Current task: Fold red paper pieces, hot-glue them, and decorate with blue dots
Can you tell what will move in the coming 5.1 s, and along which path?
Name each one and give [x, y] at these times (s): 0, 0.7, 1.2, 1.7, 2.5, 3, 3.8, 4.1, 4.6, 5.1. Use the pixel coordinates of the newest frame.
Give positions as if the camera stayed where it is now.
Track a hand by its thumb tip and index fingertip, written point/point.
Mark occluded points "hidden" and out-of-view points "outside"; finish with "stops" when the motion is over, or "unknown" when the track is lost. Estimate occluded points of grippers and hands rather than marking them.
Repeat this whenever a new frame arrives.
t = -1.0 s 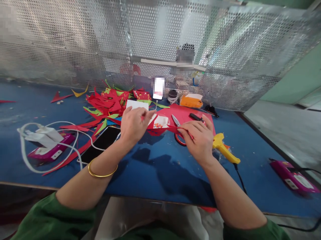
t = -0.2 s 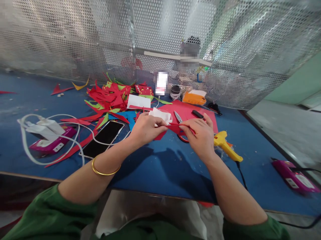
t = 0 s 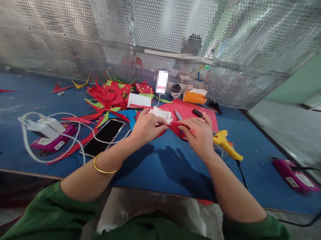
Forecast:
red paper cutout with blue dots: [174, 126] [186, 118] [182, 122] [213, 109] [178, 125] [180, 131] [181, 133] stops
left hand: [166, 126]/[167, 128] [157, 105]/[159, 108] [178, 127]/[175, 127] [170, 123]/[167, 127] [175, 123]/[172, 125] [177, 128]/[175, 129] [173, 124]/[174, 130] [173, 123]/[174, 129] [175, 126]/[175, 131] [174, 125]/[174, 131]
right hand: [179, 126]/[177, 124] [190, 119]/[189, 121] [185, 122]/[185, 123] [221, 111]/[219, 114] [182, 123]/[182, 124] [181, 124]/[180, 125] [182, 126]/[179, 127] [186, 121]/[183, 120] [181, 124]/[179, 129] [184, 124]/[181, 129]

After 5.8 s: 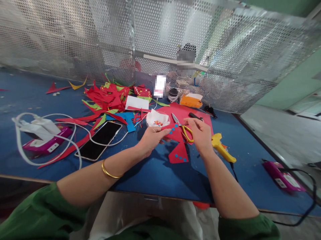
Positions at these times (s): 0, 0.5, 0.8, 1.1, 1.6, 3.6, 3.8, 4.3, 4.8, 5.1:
red paper cutout with blue dots: [178, 141] [178, 142] [179, 142] [179, 142] [178, 137] [175, 130] [175, 130] [182, 119] stops
left hand: [172, 130]/[173, 134] [172, 130]/[173, 134] [172, 130]/[174, 135] [172, 131]/[174, 134] [169, 127]/[170, 131] [163, 121]/[164, 126] [164, 120]/[164, 126] [163, 121]/[163, 125] [171, 128]/[168, 131] [168, 125]/[165, 130]
right hand: [187, 120]/[184, 121] [187, 120]/[186, 130] [185, 121]/[184, 121] [183, 122]/[182, 129] [176, 129]/[176, 132] [195, 117]/[192, 117] [178, 126]/[178, 124] [188, 120]/[189, 116] stops

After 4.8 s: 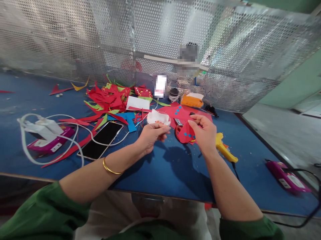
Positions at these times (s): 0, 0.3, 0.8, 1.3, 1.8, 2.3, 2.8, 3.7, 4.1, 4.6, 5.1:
red paper cutout with blue dots: [183, 120] [182, 119] [181, 120] [176, 123] [175, 116] [174, 116] [174, 119] [182, 113] [179, 114] [177, 125] [151, 84]
left hand: [171, 128]/[168, 131] [169, 125]/[165, 130] [171, 129]/[162, 131] [176, 133]/[172, 133] [171, 125]/[167, 128] [168, 126]/[166, 127] [168, 120]/[165, 124] [176, 131]/[164, 142] [172, 106]/[178, 108] [171, 122]/[170, 124] [143, 80]/[147, 81]
right hand: [189, 120]/[190, 117] [187, 121]/[188, 117] [186, 122]/[187, 118] [181, 125]/[182, 121] [213, 114]/[200, 115] [190, 119]/[195, 114] [214, 118]/[192, 118] [194, 119]/[193, 121] [186, 123]/[185, 125] [184, 124]/[182, 127] [168, 142]/[161, 139]

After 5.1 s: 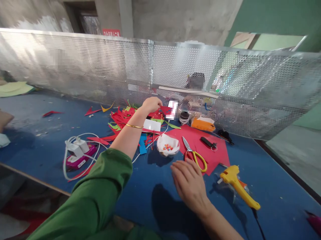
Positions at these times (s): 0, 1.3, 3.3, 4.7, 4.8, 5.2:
red paper cutout with blue dots: [165, 110] [149, 103] hidden hidden hidden hidden
plain red folded paper cutout: [203, 147] [203, 147] [203, 147] [210, 142] [213, 139] [224, 160]
left hand: [158, 107]/[161, 107] [142, 103]/[145, 102] [195, 153]/[198, 147] [189, 172]/[190, 175] [189, 172]/[189, 175] [185, 157]/[186, 155]
right hand: [177, 172]/[171, 167] [172, 173]/[166, 172] [162, 183]/[170, 149] [222, 138]/[221, 138] [228, 136]/[227, 136] [235, 157]/[232, 151]

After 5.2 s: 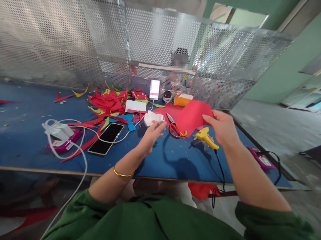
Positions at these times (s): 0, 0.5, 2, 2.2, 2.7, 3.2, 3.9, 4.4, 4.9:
plain red folded paper cutout: [194, 117] [168, 146] [161, 139] [164, 136] [158, 136] [161, 142] [166, 152] [159, 158] [159, 144]
left hand: [166, 122]/[168, 123] [146, 142]/[147, 141] [155, 141]/[159, 147] [161, 145]/[161, 142] [159, 147]/[158, 153] [163, 148]/[154, 156] [138, 136]/[135, 134] [136, 140]/[131, 142] [130, 128]/[129, 127]
right hand: [201, 115]/[200, 113] [181, 148]/[179, 144] [154, 156]/[158, 142] [158, 152]/[159, 143] [154, 158]/[160, 140] [161, 154]/[159, 148] [190, 152]/[191, 143] [186, 155]/[189, 145] [192, 148]/[191, 151]

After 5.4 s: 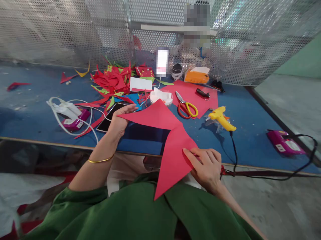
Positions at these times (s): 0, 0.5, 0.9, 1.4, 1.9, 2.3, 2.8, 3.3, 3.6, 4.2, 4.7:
plain red folded paper cutout: [175, 128] [166, 139] [169, 136] [167, 133] [172, 127] [173, 133] [162, 132] [157, 137] [161, 139] [162, 140] [161, 136]
left hand: [137, 112]/[137, 107] [160, 145]/[167, 139] [166, 157]/[167, 141] [166, 160]/[168, 143] [165, 135]/[164, 131] [163, 130]/[168, 129] [154, 119]/[157, 126] [157, 129]/[162, 128] [161, 144]/[162, 135] [159, 148]/[159, 143] [159, 146]/[165, 149]
right hand: [193, 158]/[182, 151] [179, 163]/[174, 154] [189, 142]/[180, 141] [164, 119]/[167, 117] [180, 113]/[183, 114] [196, 121]/[200, 117] [189, 143]/[192, 132] [187, 147]/[192, 136] [192, 141]/[196, 132] [193, 142]/[197, 133] [197, 140]/[201, 128]

